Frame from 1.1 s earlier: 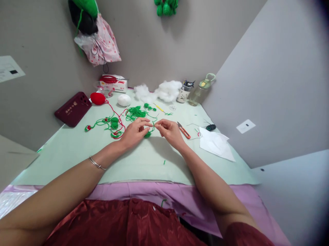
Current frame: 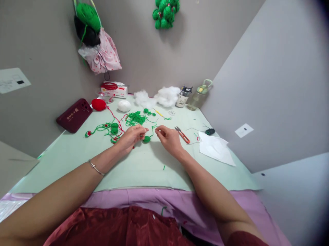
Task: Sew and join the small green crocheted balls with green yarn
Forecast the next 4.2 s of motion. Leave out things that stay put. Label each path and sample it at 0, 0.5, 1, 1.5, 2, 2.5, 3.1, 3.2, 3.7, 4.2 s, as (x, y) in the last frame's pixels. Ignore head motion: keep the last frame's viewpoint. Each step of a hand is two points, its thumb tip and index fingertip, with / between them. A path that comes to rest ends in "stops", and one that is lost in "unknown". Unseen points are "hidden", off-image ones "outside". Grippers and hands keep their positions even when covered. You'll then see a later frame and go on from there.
small green crocheted ball with yarn tail: (147, 139) (147, 139) (147, 140) (147, 139) (149, 140) (151, 140) (167, 129) (164, 129) (143, 130) (155, 138)
green crocheted leaf and stem piece: (152, 114) (152, 114) (152, 114) (152, 114) (152, 114) (152, 114) (152, 114) (151, 114) (151, 123) (151, 132)
metal sewing needle: (155, 130) (151, 132) (155, 129) (153, 130) (164, 122) (155, 132) hidden hidden hidden hidden
left hand: (149, 131)/(145, 133) (152, 131)/(148, 135) (147, 130)/(142, 131) (149, 129)/(147, 122) (155, 140)/(154, 138) (155, 134)/(156, 137) (150, 129)/(150, 129) (150, 130)/(151, 130) (147, 124)/(146, 117) (147, 122)/(144, 127)
right hand: (157, 131)/(155, 134) (153, 133)/(153, 135) (157, 131)/(155, 132) (155, 132)/(153, 134) (165, 122)/(166, 124) (155, 131)/(157, 133) (156, 114)/(154, 113) (153, 114)/(152, 114) (154, 119)/(156, 124) (155, 136)/(155, 137)

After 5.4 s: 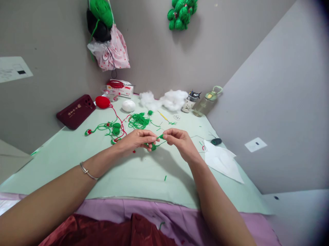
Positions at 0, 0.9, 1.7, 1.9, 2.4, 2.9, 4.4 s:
small green crocheted ball with yarn tail: (153, 148) (159, 146) (160, 149) (162, 149) (159, 148) stops
right hand: (163, 136)/(163, 137) (163, 134)/(164, 132) (168, 130)/(164, 129) (172, 128)/(172, 123) (165, 133)/(168, 134) (161, 136)/(163, 137) (161, 135)/(163, 137)

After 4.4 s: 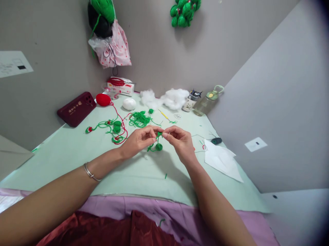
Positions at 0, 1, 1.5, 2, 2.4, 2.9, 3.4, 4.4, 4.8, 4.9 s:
small green crocheted ball with yarn tail: (159, 147) (159, 147) (159, 147) (159, 147) (159, 147) (159, 147) (159, 147) (156, 149) (153, 148) (153, 148)
right hand: (163, 134)/(165, 136) (162, 135)/(162, 137) (162, 134)/(163, 136) (162, 135)/(163, 137) (163, 134)/(163, 137) (162, 135)/(159, 138) (160, 135)/(158, 138) (159, 136)/(160, 139) stops

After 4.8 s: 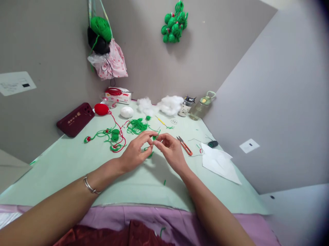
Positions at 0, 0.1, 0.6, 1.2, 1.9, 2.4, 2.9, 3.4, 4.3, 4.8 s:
small green crocheted ball with yarn tail: (150, 155) (150, 154) (151, 154) (151, 155) (150, 155) (150, 155) (149, 154) (150, 155) (156, 144) (159, 152)
metal sewing needle: hidden hidden (160, 138) (158, 139) (158, 139) (157, 140) (157, 139) (160, 138) (165, 136) (169, 129)
right hand: (154, 141)/(157, 143) (155, 141)/(157, 143) (159, 139)/(160, 141) (158, 140)/(159, 143) (158, 140)/(159, 144) (157, 141)/(157, 146) (159, 139)/(159, 143) (158, 138)/(155, 144) (167, 136)/(167, 136) (171, 134)/(170, 131)

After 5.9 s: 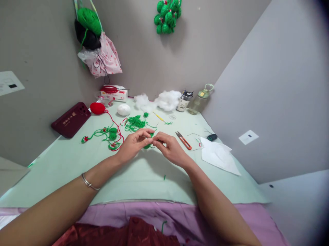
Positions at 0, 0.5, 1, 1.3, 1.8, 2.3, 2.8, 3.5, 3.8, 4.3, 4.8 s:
small green crocheted ball with yarn tail: (147, 146) (145, 148) (145, 143) (142, 134) (144, 135) (148, 133) (147, 131) (149, 134) (150, 136) (150, 138) (152, 144)
green crocheted leaf and stem piece: (152, 136) (149, 138) (152, 135) (148, 141) (144, 147) (144, 144) (143, 144) (146, 147) (148, 148) (149, 150) (150, 158)
metal sewing needle: hidden hidden hidden (162, 132) (157, 134) (155, 135) (155, 136) (156, 137) (155, 138) (156, 135) (157, 133)
left hand: (154, 139)/(151, 143) (152, 140)/(148, 144) (152, 135)/(149, 138) (151, 136)/(146, 133) (150, 135)/(151, 135) (148, 130)/(151, 130) (147, 129)/(150, 127) (150, 134)/(152, 130) (152, 136)/(153, 132) (153, 139)/(155, 133) (157, 146)/(158, 141)
right hand: (153, 141)/(152, 146) (155, 140)/(153, 146) (163, 132)/(156, 131) (164, 130)/(163, 130) (160, 134)/(157, 134) (159, 135)/(157, 138) (158, 138)/(157, 141) (156, 139)/(155, 138) (155, 138)/(156, 140) (154, 138)/(153, 139) (160, 129)/(162, 134)

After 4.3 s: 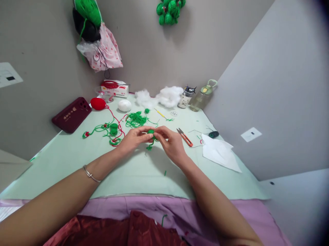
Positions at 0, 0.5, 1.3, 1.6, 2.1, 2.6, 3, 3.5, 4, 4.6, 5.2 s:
small green crocheted ball with yarn tail: (151, 134) (153, 139) (151, 132) (149, 130) (149, 129) (150, 131) (149, 131) (149, 130) (150, 133) (153, 140) (156, 143)
green crocheted leaf and stem piece: (150, 146) (151, 154) (145, 147) (145, 144) (144, 142) (148, 144) (148, 145) (146, 144) (145, 145) (144, 148) (148, 154)
metal sewing needle: (158, 131) (159, 128) (169, 122) (156, 131) (156, 135) (155, 135) (154, 134) (155, 133) (154, 135) (160, 131) (170, 121)
left hand: (155, 135)/(156, 129) (158, 142)/(159, 137) (152, 130)/(156, 128) (150, 128)/(154, 126) (152, 130)/(153, 126) (152, 130)/(152, 128) (153, 132)/(149, 129) (152, 129)/(150, 128) (154, 134)/(151, 131) (157, 141)/(155, 139) (159, 143)/(161, 142)
right hand: (155, 134)/(154, 135) (161, 125)/(163, 130) (170, 122)/(170, 124) (159, 133)/(158, 137) (159, 137)/(157, 140) (154, 135)/(155, 136) (154, 134)/(155, 136) (155, 134)/(154, 134) (153, 136)/(156, 136) (159, 128)/(161, 131) (170, 123)/(172, 123)

